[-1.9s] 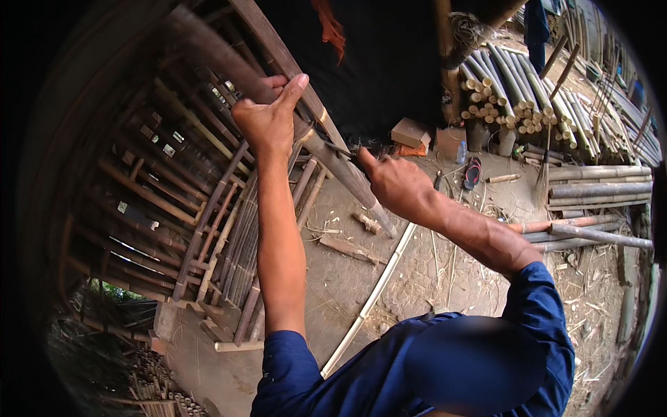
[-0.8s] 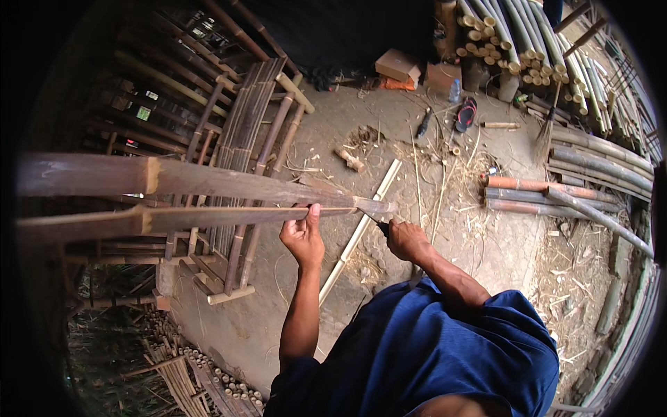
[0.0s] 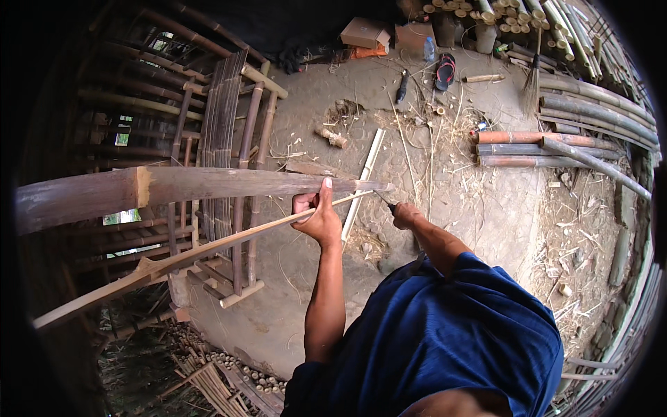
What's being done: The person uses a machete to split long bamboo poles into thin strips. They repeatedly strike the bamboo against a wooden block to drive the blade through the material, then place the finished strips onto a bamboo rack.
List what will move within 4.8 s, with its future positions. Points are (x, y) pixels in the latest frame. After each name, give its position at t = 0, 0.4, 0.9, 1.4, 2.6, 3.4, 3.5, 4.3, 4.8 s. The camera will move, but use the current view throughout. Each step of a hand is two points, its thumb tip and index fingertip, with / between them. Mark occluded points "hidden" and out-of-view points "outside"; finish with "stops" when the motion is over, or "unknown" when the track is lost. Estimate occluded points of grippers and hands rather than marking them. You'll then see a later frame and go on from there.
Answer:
machete with dark handle: (386, 201) (391, 203) (392, 238) (302, 160) (240, 241) (238, 263) (238, 268) (200, 222) (190, 175)
pair of dark bamboo strips: (271, 183) (277, 186) (256, 188) (201, 192) (157, 308) (194, 258) (197, 254) (178, 215) (180, 172)
left hand: (325, 181)/(319, 197) (323, 182)/(317, 190) (293, 182)/(289, 195) (242, 214)/(237, 223) (167, 303)/(167, 300) (222, 276)/(222, 282) (220, 278)/(221, 283) (191, 231)/(189, 240) (175, 209)/(176, 211)
right hand: (398, 217)/(399, 215) (403, 222)/(405, 222) (423, 252)/(424, 251) (327, 228)/(317, 193) (266, 260)/(269, 250) (252, 292)/(240, 268) (251, 295)/(239, 272) (212, 260)/(213, 250) (188, 199)/(193, 196)

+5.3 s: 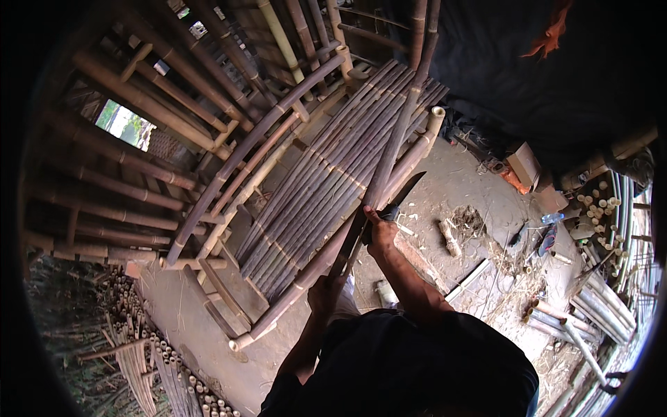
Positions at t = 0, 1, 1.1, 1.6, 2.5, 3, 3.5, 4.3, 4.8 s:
machete with dark handle: (401, 196) (384, 241) (388, 255) (365, 260) (365, 268) (370, 270) (370, 272) (380, 285) (375, 268)
pair of dark bamboo strips: (379, 182) (266, 197) (277, 190) (303, 182) (285, 182) (285, 184) (287, 184) (306, 154) (306, 154)
left hand: (342, 278)/(331, 285) (276, 162)/(273, 176) (285, 156)/(280, 169) (310, 152)/(302, 158) (271, 193)/(268, 202) (278, 192)/(270, 198) (275, 197)/(268, 202) (278, 217)/(270, 218) (308, 273)/(307, 275)
right hand: (365, 209)/(370, 212) (378, 259)/(379, 264) (381, 275)/(384, 280) (360, 280)/(365, 283) (358, 289)/(364, 293) (366, 293)/(370, 295) (365, 295)/(370, 298) (373, 304)/(377, 307) (368, 282)/(378, 294)

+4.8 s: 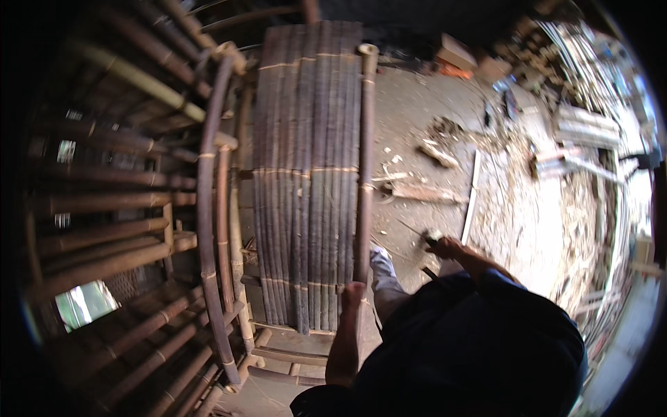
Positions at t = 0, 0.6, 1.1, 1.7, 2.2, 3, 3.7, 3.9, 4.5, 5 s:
machete with dark handle: (419, 234) (457, 229) (469, 236) (491, 254) (522, 243) (581, 290) (594, 331) (628, 338) (564, 341) (574, 359)
half-round bamboo length with pale inside: (471, 203) (471, 203) (461, 239) (495, 207) (479, 224) (586, 320) (593, 312) (581, 328) (573, 328) (561, 344)
left hand: (361, 284)/(360, 286) (389, 352)/(387, 357) (391, 365)/(391, 371) (415, 308)/(409, 309) (618, 251)/(545, 112) unknown
right hand: (425, 250)/(438, 252) (467, 249)/(468, 249) (458, 250)/(465, 252) (487, 260)/(488, 253) (522, 285)/(520, 271) (564, 317)/(572, 296) (583, 339)/(588, 331) (596, 356)/(605, 347) (561, 343)/(564, 335) (561, 362)/(572, 351)

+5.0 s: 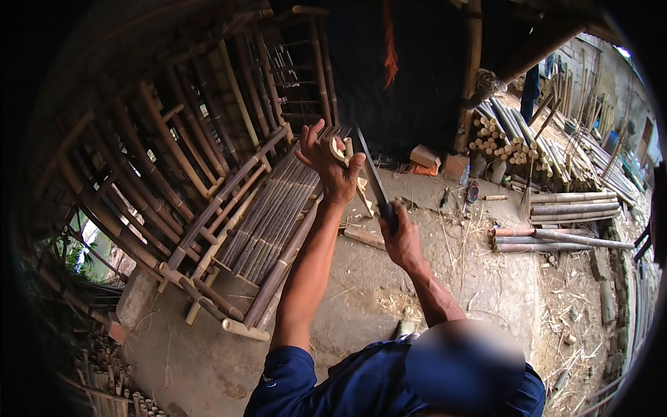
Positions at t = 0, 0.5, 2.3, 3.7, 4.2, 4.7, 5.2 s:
machete with dark handle: (375, 182) (373, 199) (356, 175) (371, 216) (386, 237) (431, 269) (472, 298)
half-round bamboo length with pale inside: (350, 169) (347, 152) (319, 106) hidden hidden (346, 119) (392, 91)
left hand: (368, 155)/(344, 145) (369, 149)/(353, 143) (276, 42)/(278, 44) unknown
right hand: (384, 219)/(396, 203) (381, 229)/(388, 221) (364, 195)/(367, 193) (380, 223)/(382, 222) (395, 246)/(394, 245) (437, 276)/(442, 279) (475, 311)/(479, 315)

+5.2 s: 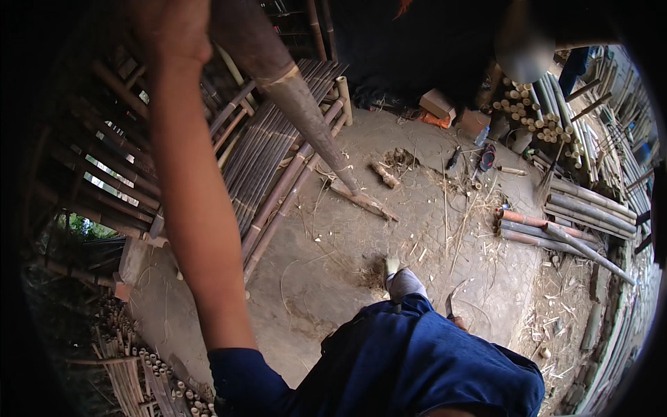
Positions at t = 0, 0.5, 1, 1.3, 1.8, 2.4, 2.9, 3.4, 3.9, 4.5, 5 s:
machete with dark handle: (450, 302) (469, 292) (534, 223) (603, 184) (595, 176) (599, 167) (572, 187) (527, 171) (562, 131) (527, 139) (514, 85)
half-round bamboo length with pale inside: (287, 89) (531, 172) (551, 177) (571, 205) (579, 204) (589, 207) (570, 183) (525, 131) (582, 129) (556, 140) (517, 82)
right hand: (448, 319)/(452, 323) (462, 309)/(463, 312) (525, 267)/(527, 251) (580, 252)/(597, 229) (575, 252)/(592, 227) (578, 249)/(598, 219) (567, 234)/(572, 217) (530, 194)/(532, 183) (564, 169)/(569, 143) (538, 165)/(534, 151) (526, 133)/(525, 125)

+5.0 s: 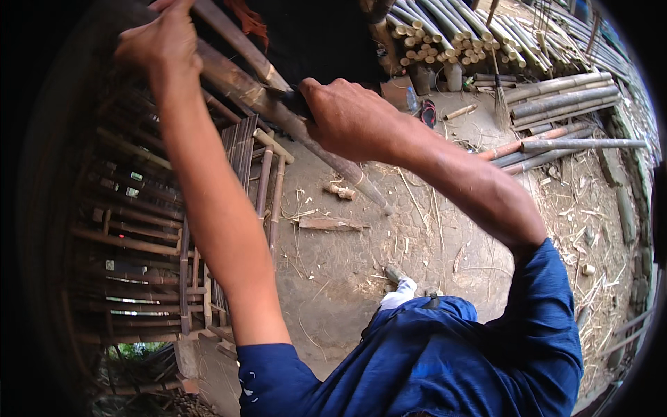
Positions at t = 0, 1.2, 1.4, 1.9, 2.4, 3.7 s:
machete with dark handle: (283, 97) (338, 208) (335, 208) (322, 210) (355, 225) (267, 120)
half-round bamboo length with pale inside: (266, 104) (257, 193) (260, 175) (276, 179) (286, 177) (248, 146)
left hand: outside/(178, 1) (257, 189)/(266, 182) (261, 189)/(264, 180) (259, 177)/(262, 191) (256, 168)/(255, 184) (242, 104)/(229, 115)
right hand: (334, 129)/(333, 118) (354, 214)/(355, 212) (350, 213)/(351, 210) (350, 223)/(351, 220) (369, 241)/(370, 242) (267, 178)/(271, 157)

